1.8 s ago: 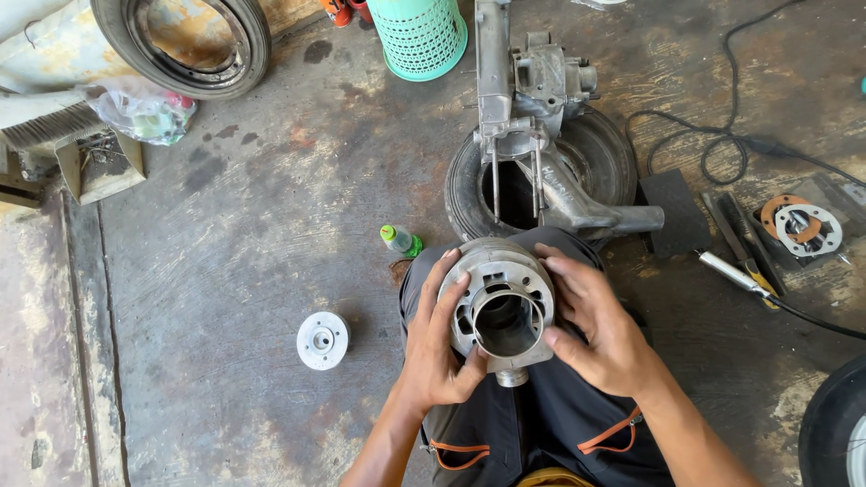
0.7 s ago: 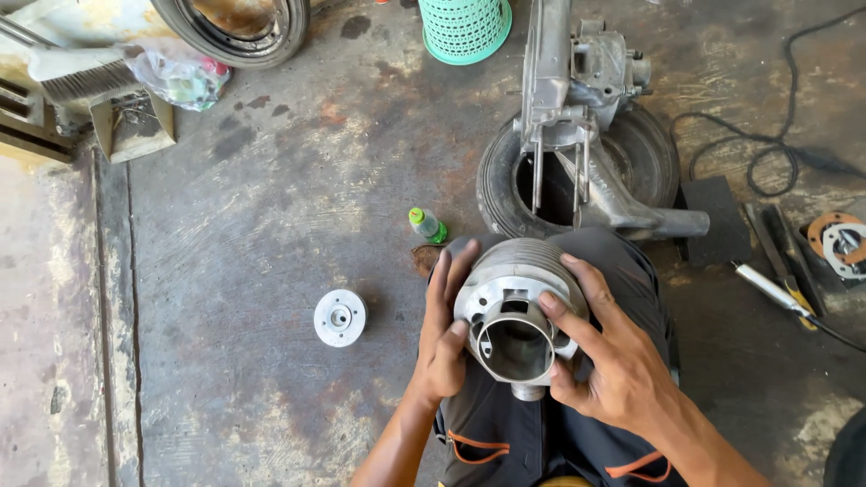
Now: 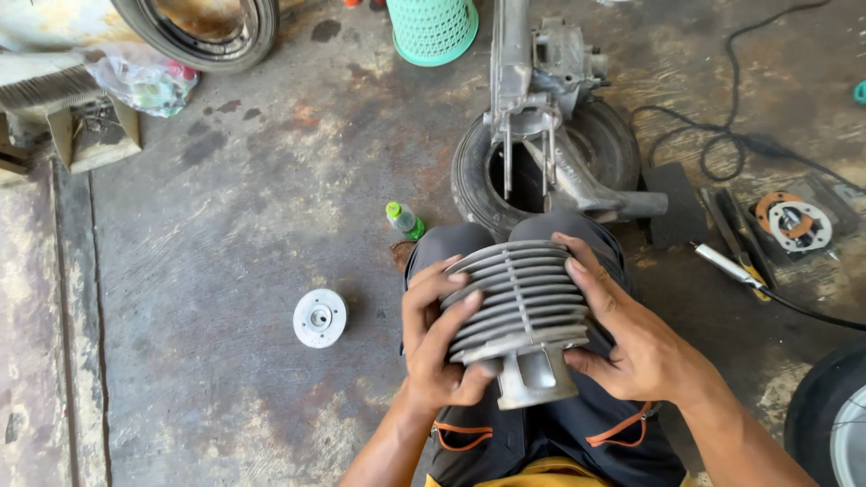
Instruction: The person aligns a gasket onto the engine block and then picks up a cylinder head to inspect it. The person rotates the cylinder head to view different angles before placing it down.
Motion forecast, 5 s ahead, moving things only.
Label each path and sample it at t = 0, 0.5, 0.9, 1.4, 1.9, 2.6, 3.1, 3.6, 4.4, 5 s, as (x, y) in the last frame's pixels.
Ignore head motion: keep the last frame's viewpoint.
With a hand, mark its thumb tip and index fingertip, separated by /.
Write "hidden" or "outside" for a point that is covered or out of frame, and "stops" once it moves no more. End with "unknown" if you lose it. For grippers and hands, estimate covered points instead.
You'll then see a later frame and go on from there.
finned metal engine cylinder: (521, 317) (515, 307) (520, 288) (525, 266) (539, 262) (546, 257) (540, 252) (545, 243) (551, 233) (550, 232)
left hand: (497, 361)/(485, 294) (497, 379)/(467, 316) (511, 350)/(471, 286) (497, 313)/(471, 241) (526, 295)/(484, 227) (550, 262)/(493, 196) (547, 256)/(489, 196) (543, 239)/(490, 180) (507, 202)/(481, 163) (476, 182)/(490, 152)
right hand: (557, 359)/(563, 260) (579, 341)/(580, 213) (585, 326)/(572, 204) (583, 323)/(574, 196) (608, 300)/(576, 199) (626, 268)/(574, 260) (632, 254)/(581, 262) (619, 226)/(580, 258) (613, 211)/(559, 208) (619, 211)/(597, 207)

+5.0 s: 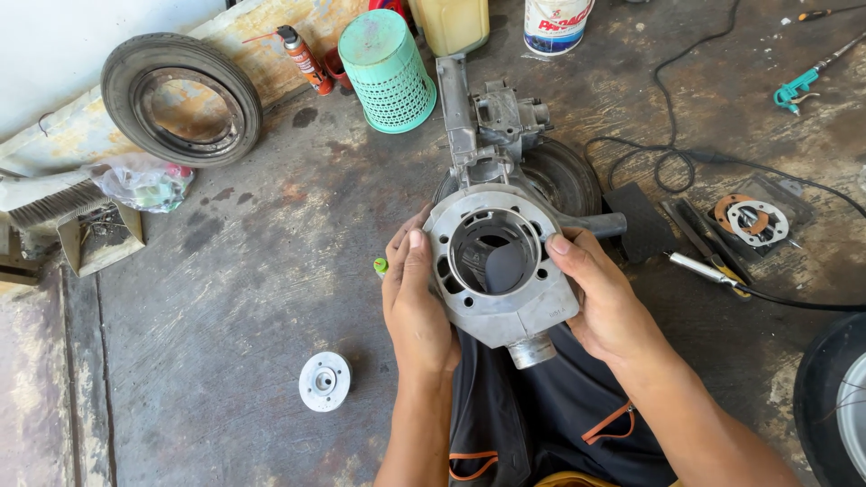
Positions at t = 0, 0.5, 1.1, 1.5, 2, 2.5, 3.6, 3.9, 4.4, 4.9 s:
finned metal engine cylinder: (498, 265) (504, 259) (517, 264) (520, 268) (521, 272) (532, 274) (553, 276) (511, 257) stops
left hand: (420, 231)/(434, 203) (430, 232)/(435, 206) (468, 259)/(449, 206) (451, 282)/(453, 212) (443, 297)/(449, 219) (458, 321)/(461, 225) (518, 351)/(475, 271) (488, 321)/(427, 263) (484, 313)/(468, 275) (480, 313)/(434, 249)
right hand: (556, 239)/(540, 238) (568, 234)/(552, 241) (584, 249)/(562, 208) (562, 310)/(592, 213) (562, 336)/(621, 221) (605, 331)/(630, 206) (589, 291)/(573, 205) (588, 281)/(569, 201) (581, 275)/(557, 208) (576, 275)/(554, 219)

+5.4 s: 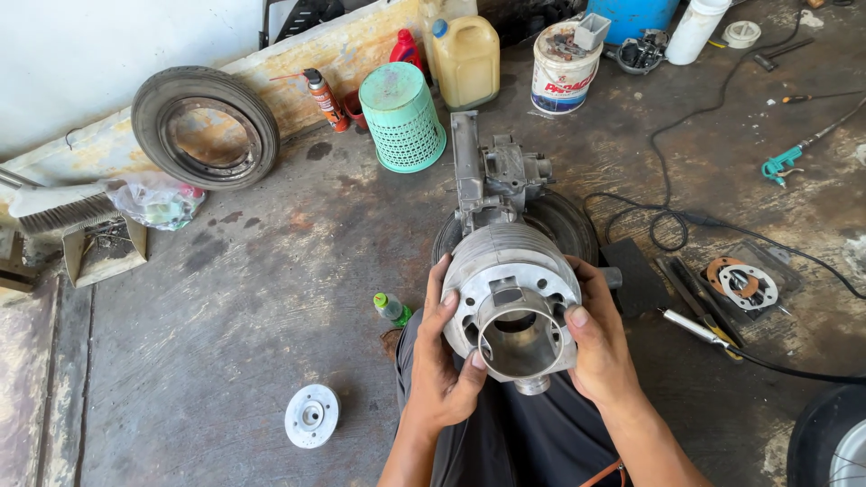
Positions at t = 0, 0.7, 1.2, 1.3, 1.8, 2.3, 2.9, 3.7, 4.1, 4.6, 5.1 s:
finned metal engine cylinder: (513, 300) (514, 303) (512, 307) (511, 308) (510, 307) (537, 350) (523, 337) (503, 344) (507, 344) (515, 333) (544, 339)
left hand: (489, 348)/(461, 293) (488, 343)/(470, 284) (488, 347)/(473, 292) (485, 345)/(472, 291) (490, 351)/(476, 299) (507, 416)/(482, 350) (503, 393)/(485, 391) (479, 406)/(428, 324) (494, 392)/(466, 404) (499, 383)/(482, 387) (510, 386)/(479, 386)
right hand: (575, 314)/(555, 262) (577, 323)/(558, 263) (563, 296)/(549, 270) (564, 297)/(546, 269) (556, 300)/(545, 267) (575, 374)/(576, 259) (604, 388)/(572, 257) (570, 397)/(552, 267) (575, 393)/(551, 264) (571, 379)/(558, 256) (587, 375)/(572, 252)

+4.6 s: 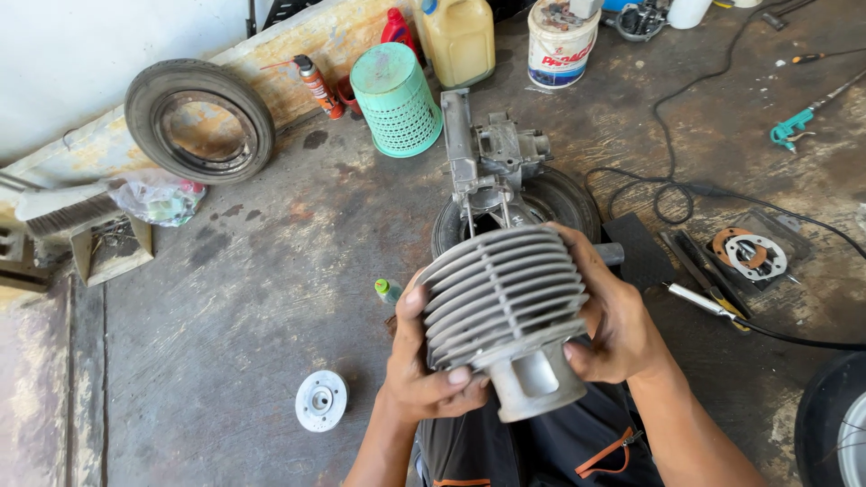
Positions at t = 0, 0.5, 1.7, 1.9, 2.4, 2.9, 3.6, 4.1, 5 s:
finned metal engine cylinder: (505, 314) (534, 318) (402, 302) (374, 317) (434, 293) (462, 301) (487, 278) (494, 304) (470, 309)
left hand: (492, 365)/(470, 369) (503, 367)/(464, 368) (414, 363)/(356, 273) (381, 383)/(336, 291) (419, 346)/(363, 281) (458, 365)/(378, 291) (487, 330)/(412, 260) (494, 365)/(408, 293) (475, 367)/(397, 293)
right hand: (563, 357)/(548, 234) (580, 353)/(562, 229) (444, 342)/(455, 260) (419, 354)/(428, 282) (473, 331)/(469, 256) (523, 333)/(497, 268) (543, 301)/(518, 238) (538, 325)/(521, 239) (534, 333)/(517, 254)

